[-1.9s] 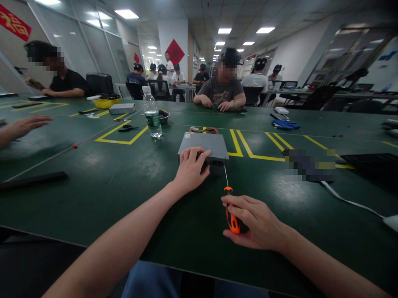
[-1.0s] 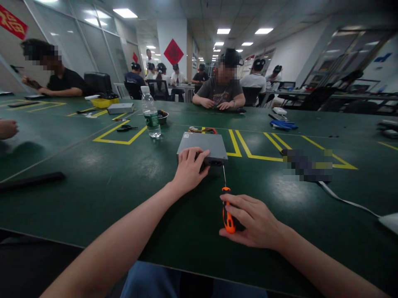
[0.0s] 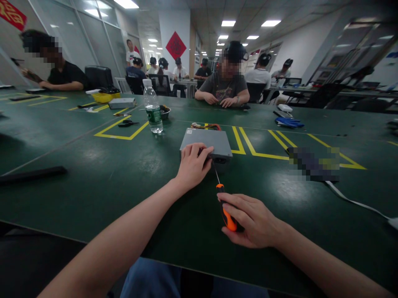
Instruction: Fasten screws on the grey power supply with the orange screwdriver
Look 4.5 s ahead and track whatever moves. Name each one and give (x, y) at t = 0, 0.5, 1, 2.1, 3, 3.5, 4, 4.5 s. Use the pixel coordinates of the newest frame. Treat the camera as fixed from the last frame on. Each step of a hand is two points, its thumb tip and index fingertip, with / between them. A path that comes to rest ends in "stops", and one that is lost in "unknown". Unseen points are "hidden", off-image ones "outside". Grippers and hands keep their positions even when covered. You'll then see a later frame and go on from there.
orange and black screwdriver: (223, 199) (218, 196) (216, 194) (214, 195) (216, 193) (218, 194) (218, 195) (214, 195)
right hand: (226, 228)/(222, 211) (217, 233)/(214, 212) (217, 224)/(210, 206) (206, 228)/(210, 210) (210, 224)/(212, 205) (212, 220)/(215, 202) (211, 226)/(214, 204) (207, 227)/(210, 205)

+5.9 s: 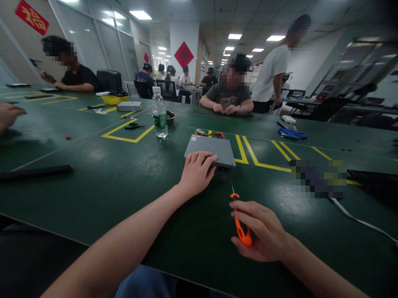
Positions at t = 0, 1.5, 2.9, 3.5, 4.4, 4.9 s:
right hand: (236, 238)/(233, 219) (236, 242)/(235, 217) (239, 241)/(239, 220) (239, 244)/(241, 215) (233, 238)/(235, 218) (231, 237)/(233, 220)

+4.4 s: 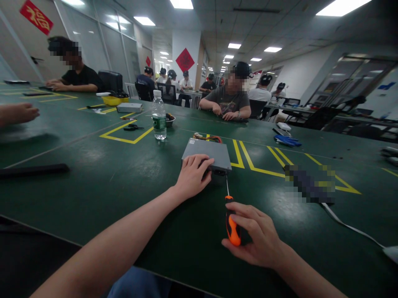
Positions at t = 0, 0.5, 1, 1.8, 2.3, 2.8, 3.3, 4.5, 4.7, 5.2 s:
orange and black screwdriver: (231, 210) (228, 210) (219, 210) (213, 208) (217, 206) (216, 207) (215, 207) (221, 207) stops
right hand: (227, 240)/(228, 220) (224, 239)/(227, 222) (219, 241)/(217, 220) (210, 246)/(207, 220) (219, 237)/(206, 226) (220, 241)/(210, 228) (216, 240)/(207, 227) (219, 237)/(220, 222) (220, 242)/(213, 218) (221, 242)/(212, 217)

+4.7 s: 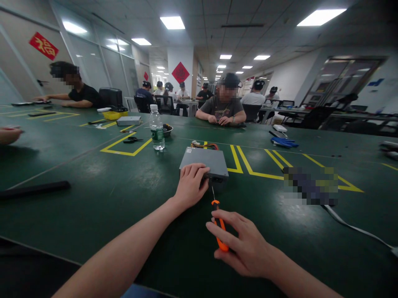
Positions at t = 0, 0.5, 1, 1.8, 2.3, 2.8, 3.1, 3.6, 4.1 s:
orange and black screwdriver: (218, 215) (218, 215) (214, 217) (216, 217) (216, 218) (217, 216) (222, 216) (219, 216) (227, 214)
right hand: (219, 253)/(211, 228) (220, 252)/(210, 226) (216, 253)/(209, 230) (216, 254)/(214, 229) (218, 250)/(214, 229) (216, 246)/(213, 227) (217, 237)/(219, 229) (216, 232)/(212, 226) (221, 220)/(225, 219)

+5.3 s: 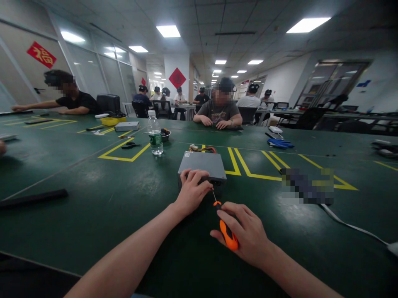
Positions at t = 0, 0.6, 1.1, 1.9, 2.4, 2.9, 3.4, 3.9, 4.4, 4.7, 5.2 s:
orange and black screwdriver: (221, 215) (220, 219) (216, 220) (243, 218) (242, 217) (242, 218) (242, 218) (234, 220) (237, 220) (233, 221) (229, 222)
left hand: (209, 187)/(211, 187) (206, 184)/(211, 172) stops
right hand: (216, 232)/(216, 217) (216, 249)/(217, 229) (214, 237)/(212, 225) (239, 222)/(234, 222) (238, 221)/(234, 220) (238, 221)/(235, 220) (238, 221)/(234, 221) (228, 233)/(227, 223) (233, 242)/(233, 225) (230, 256)/(225, 233) (226, 259)/(225, 232)

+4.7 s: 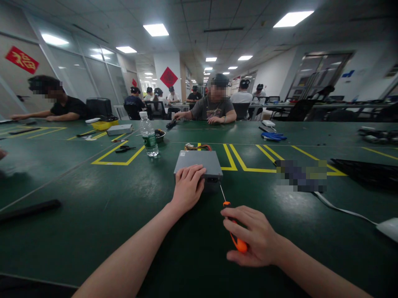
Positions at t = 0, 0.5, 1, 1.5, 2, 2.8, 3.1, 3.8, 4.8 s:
orange and black screwdriver: (231, 216) (227, 217) (224, 217) (225, 216) (224, 216) (232, 215) (237, 217) (233, 221) (215, 219)
right hand: (229, 252)/(224, 229) (226, 255)/(224, 228) (221, 257)/(221, 229) (222, 252)/(224, 230) (221, 251)/(222, 230) (229, 232)/(234, 232) (239, 226)/(237, 229) (232, 213)/(234, 226) (214, 209)/(210, 218)

